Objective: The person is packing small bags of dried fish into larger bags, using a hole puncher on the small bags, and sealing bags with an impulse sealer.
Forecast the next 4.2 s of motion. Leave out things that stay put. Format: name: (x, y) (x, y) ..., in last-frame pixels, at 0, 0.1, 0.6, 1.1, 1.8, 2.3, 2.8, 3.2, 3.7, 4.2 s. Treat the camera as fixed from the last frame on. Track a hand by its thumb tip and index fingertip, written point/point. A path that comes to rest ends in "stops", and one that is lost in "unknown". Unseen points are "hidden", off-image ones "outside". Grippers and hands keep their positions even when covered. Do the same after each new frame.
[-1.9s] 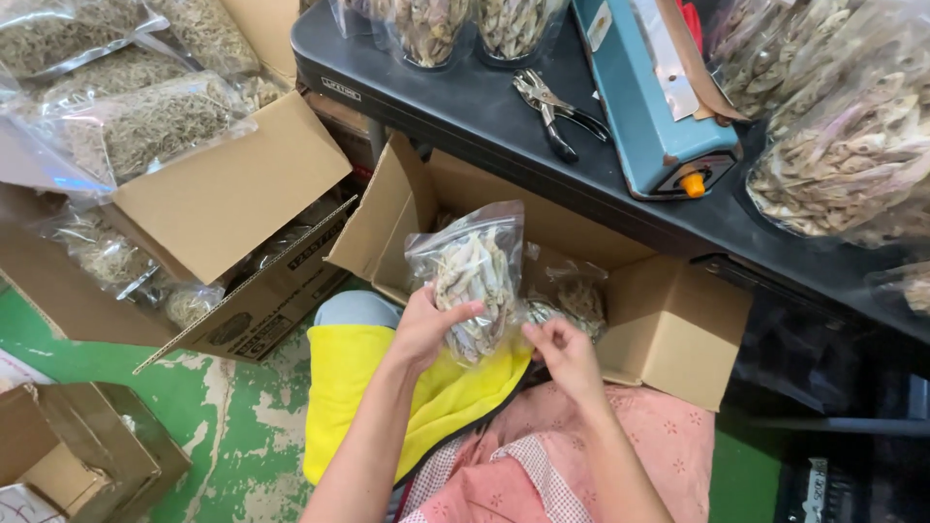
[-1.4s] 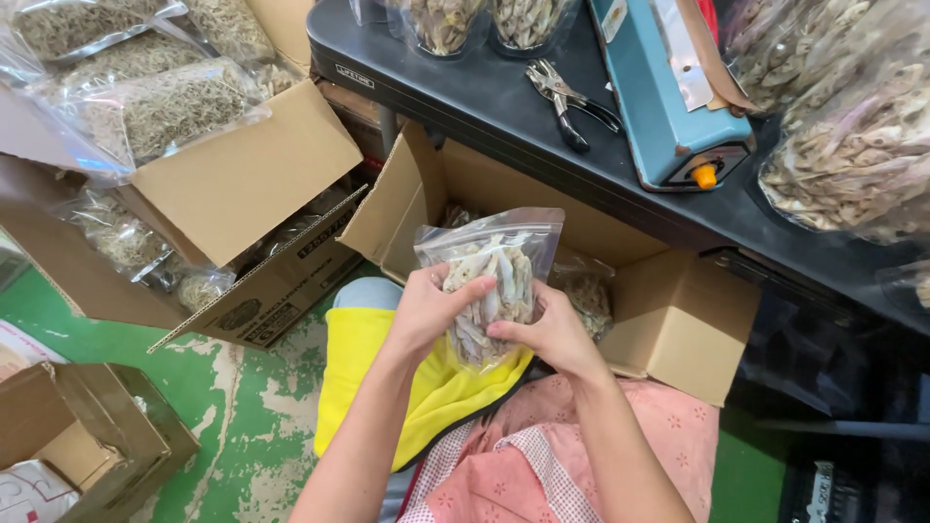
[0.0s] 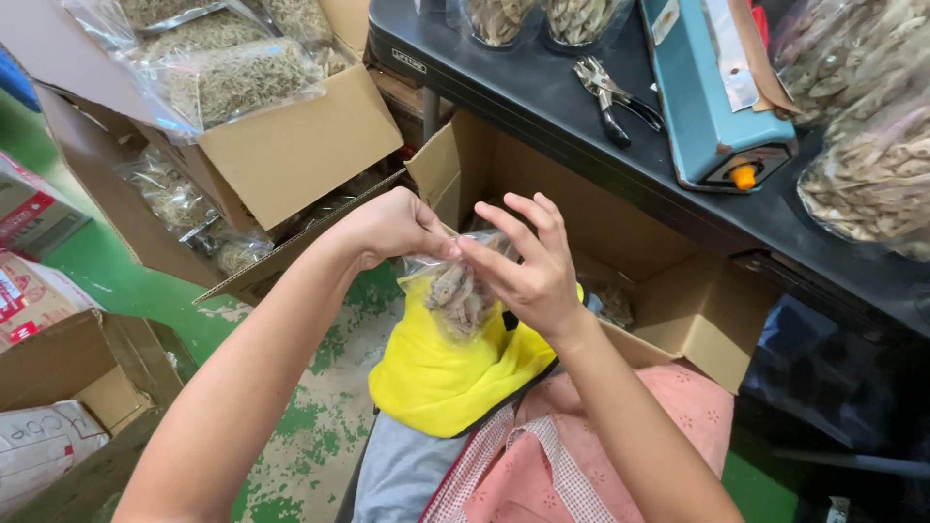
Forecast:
small clear bag of dried fish: (461, 291) (460, 291) (456, 268) (472, 266) (456, 276) (453, 278) (458, 263) (469, 284) hidden hidden
yellow and gray cloth: (450, 370) (450, 370) (450, 370) (464, 360) (450, 349) (445, 340) (448, 349) (442, 375) (457, 351) (461, 354)
left hand: (459, 255)/(455, 248) (456, 249)/(454, 246) (449, 209)/(447, 215) (461, 236)/(463, 245) (457, 212)/(451, 221) (453, 245)/(468, 225) (441, 230)/(445, 219) (497, 244)/(503, 235) (442, 277)/(462, 262) (464, 272)/(468, 279)
right hand: (464, 256)/(459, 246) (446, 267)/(462, 244) (467, 283)/(492, 271) (565, 288)/(575, 286) (452, 265)/(448, 249) (466, 234)/(492, 203) (505, 270)/(505, 240) (472, 357)/(476, 372) (466, 274)/(483, 253) (463, 266)/(487, 245)

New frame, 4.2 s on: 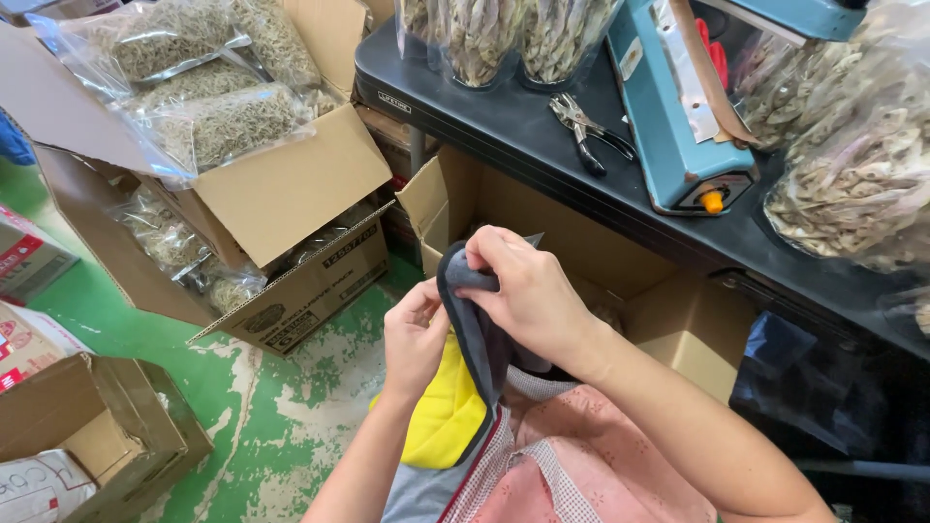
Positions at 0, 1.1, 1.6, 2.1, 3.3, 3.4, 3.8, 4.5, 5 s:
small clear bag of dried fish: hidden (429, 311) (425, 362) (424, 371) (422, 375) (420, 374) (423, 375) (431, 383) (447, 377)
yellow and gray cloth: (458, 375) (488, 361) (472, 393) (466, 395) (465, 392) (464, 391) (464, 385) (456, 368) (489, 331)
left hand: (457, 295)/(461, 301) (410, 319)/(414, 321) (481, 387)/(479, 361) (439, 426)/(458, 363) (446, 437)/(456, 358) (447, 436)/(456, 357) (451, 435)/(459, 356) (452, 432)/(461, 358) (467, 423)/(465, 354)
right hand: (456, 290)/(478, 269) (586, 278)/(606, 267) (500, 358)/(511, 320) (471, 377)/(479, 338) (458, 345)/(461, 304) (457, 343)/(462, 304) (452, 332)/(455, 297) (429, 310)/(440, 272) (473, 347)/(475, 342)

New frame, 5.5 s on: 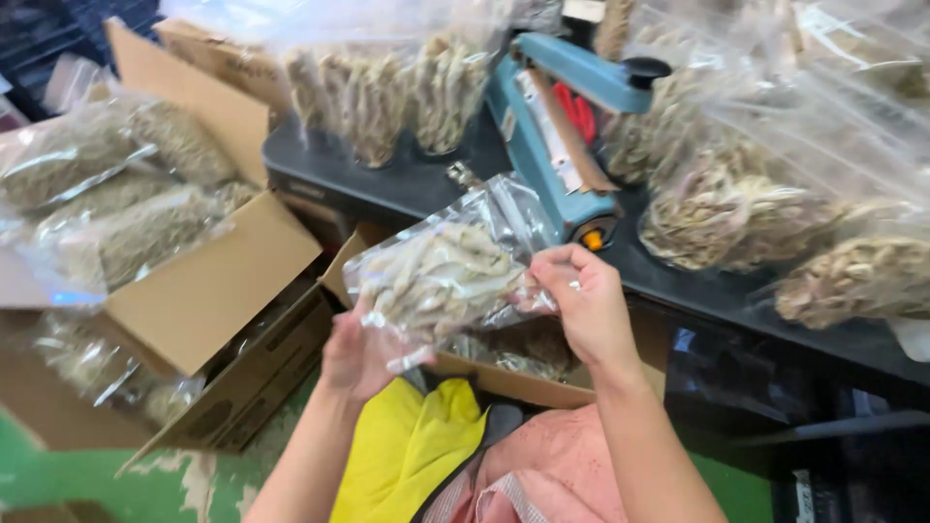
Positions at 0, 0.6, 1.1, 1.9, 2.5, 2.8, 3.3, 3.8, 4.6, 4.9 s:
small clear bag of dried fish: (443, 273) (497, 138) (488, 142) (488, 145) (487, 144) (490, 143) (490, 143) (494, 148) (447, 118) (339, 149)
blue impulse sealer: (552, 153) (550, 125) (536, 123) (525, 121) (525, 117) (534, 111) (542, 104) (557, 100) (591, 87) (568, 190)
left hand: (352, 311)/(389, 265) (442, 129)/(462, 135) (440, 132)/(459, 141) (441, 135)/(458, 143) (439, 133)/(457, 140) (437, 133)/(457, 141) (437, 130)/(458, 137) (436, 135)/(455, 142) (470, 134)/(423, 112) (355, 184)/(301, 145)
right hand: (537, 263)/(534, 264) (608, 61)/(598, 69) (601, 114)/(586, 106) (596, 123)/(582, 115) (598, 130)/(591, 145) (600, 124)/(595, 144) (605, 124)/(597, 143) (608, 128)/(598, 144) (628, 48)/(642, 26) (464, 197)/(495, 166)

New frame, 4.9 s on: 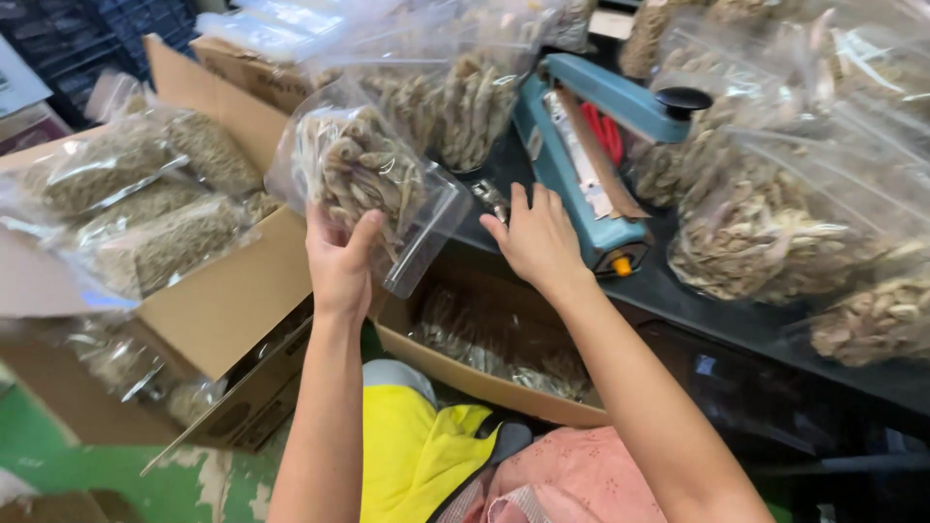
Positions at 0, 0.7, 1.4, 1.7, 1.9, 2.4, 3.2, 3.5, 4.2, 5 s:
small clear bag of dried fish: (366, 174) (470, 242) (514, 271) (516, 268) (512, 261) (502, 247) (496, 230) (495, 224) (449, 135) (426, 202)
metal hole puncher: (497, 205) (513, 357) (521, 358) (521, 355) (519, 356) (519, 339) (538, 352) (542, 356) (525, 254) (519, 226)
open cardboard box: (494, 341) (494, 341) (494, 341) (494, 341) (494, 341) (494, 341) (494, 341) (494, 341) (494, 341) (509, 355)
left hand: (381, 209)/(330, 170) (475, 240)/(460, 206) (516, 263)/(500, 227) (517, 264)/(501, 231) (516, 258)/(500, 220) (425, 239)/(485, 245) (503, 270)/(523, 272) (491, 229)/(504, 252) (456, 167)/(453, 150) (457, 419)/(450, 424)
right hand: (487, 219)/(518, 188) (500, 380)/(493, 365) (494, 365)/(502, 368) (495, 368)/(506, 376) (488, 379)/(502, 376) (514, 357)/(507, 346) (535, 377)/(529, 355) (538, 379)/(530, 356) (534, 288)/(530, 246) (462, 425)/(467, 432)

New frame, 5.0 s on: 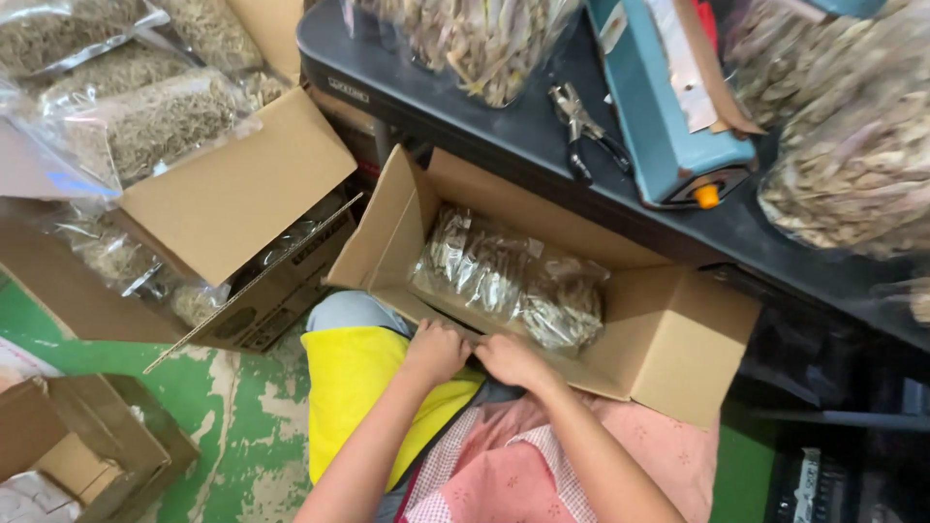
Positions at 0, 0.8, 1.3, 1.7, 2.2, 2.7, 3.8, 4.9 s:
small clear bag of dried fish: (559, 305) (537, 306) (429, 285) (417, 308) (424, 311) (425, 303) hidden (425, 320)
yellow and gray cloth: (371, 400) (371, 400) (371, 400) (371, 400) (371, 400) (371, 400) (446, 368) (439, 390)
open cardboard box: (530, 283) (515, 282) (557, 291) stops
left hand: (469, 343)/(461, 347) (492, 340)/(501, 334) (417, 247)/(416, 243) (395, 279)/(398, 290) (417, 282)/(414, 282) (407, 241)/(401, 252) (439, 274)/(436, 275) (432, 277)/(436, 264)
right hand: (475, 350)/(478, 357) (542, 298)/(549, 293) (488, 327)/(510, 311) (428, 317)/(472, 245) (429, 293)/(425, 279) (439, 316)/(460, 305) (452, 375)/(436, 360) (464, 297)/(451, 270)

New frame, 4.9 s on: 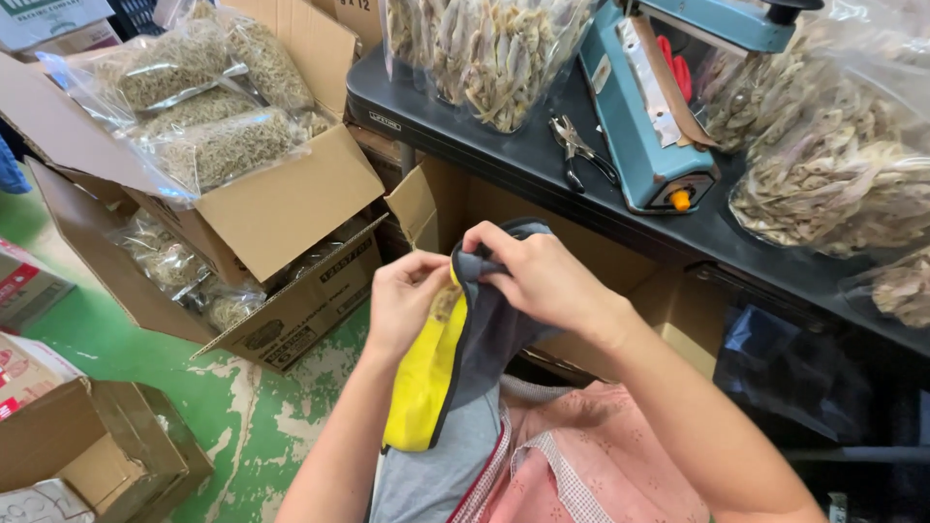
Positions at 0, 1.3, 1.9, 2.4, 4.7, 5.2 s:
small clear bag of dried fish: (446, 298) hidden (427, 314) (442, 309) (448, 360) (435, 373)
yellow and gray cloth: (458, 341) (456, 341) (445, 354) (453, 369) (461, 391) (461, 391)
left hand: (453, 267)/(457, 256) (461, 289)/(461, 294) (412, 285)/(405, 292) (418, 290)/(409, 293) (470, 439)/(479, 380) (461, 430)/(461, 368)
right hand: (479, 274)/(470, 248) (473, 285)/(458, 273) (483, 299)/(479, 286) (510, 308)/(516, 273) (381, 389)/(388, 390) (402, 395)/(391, 389)

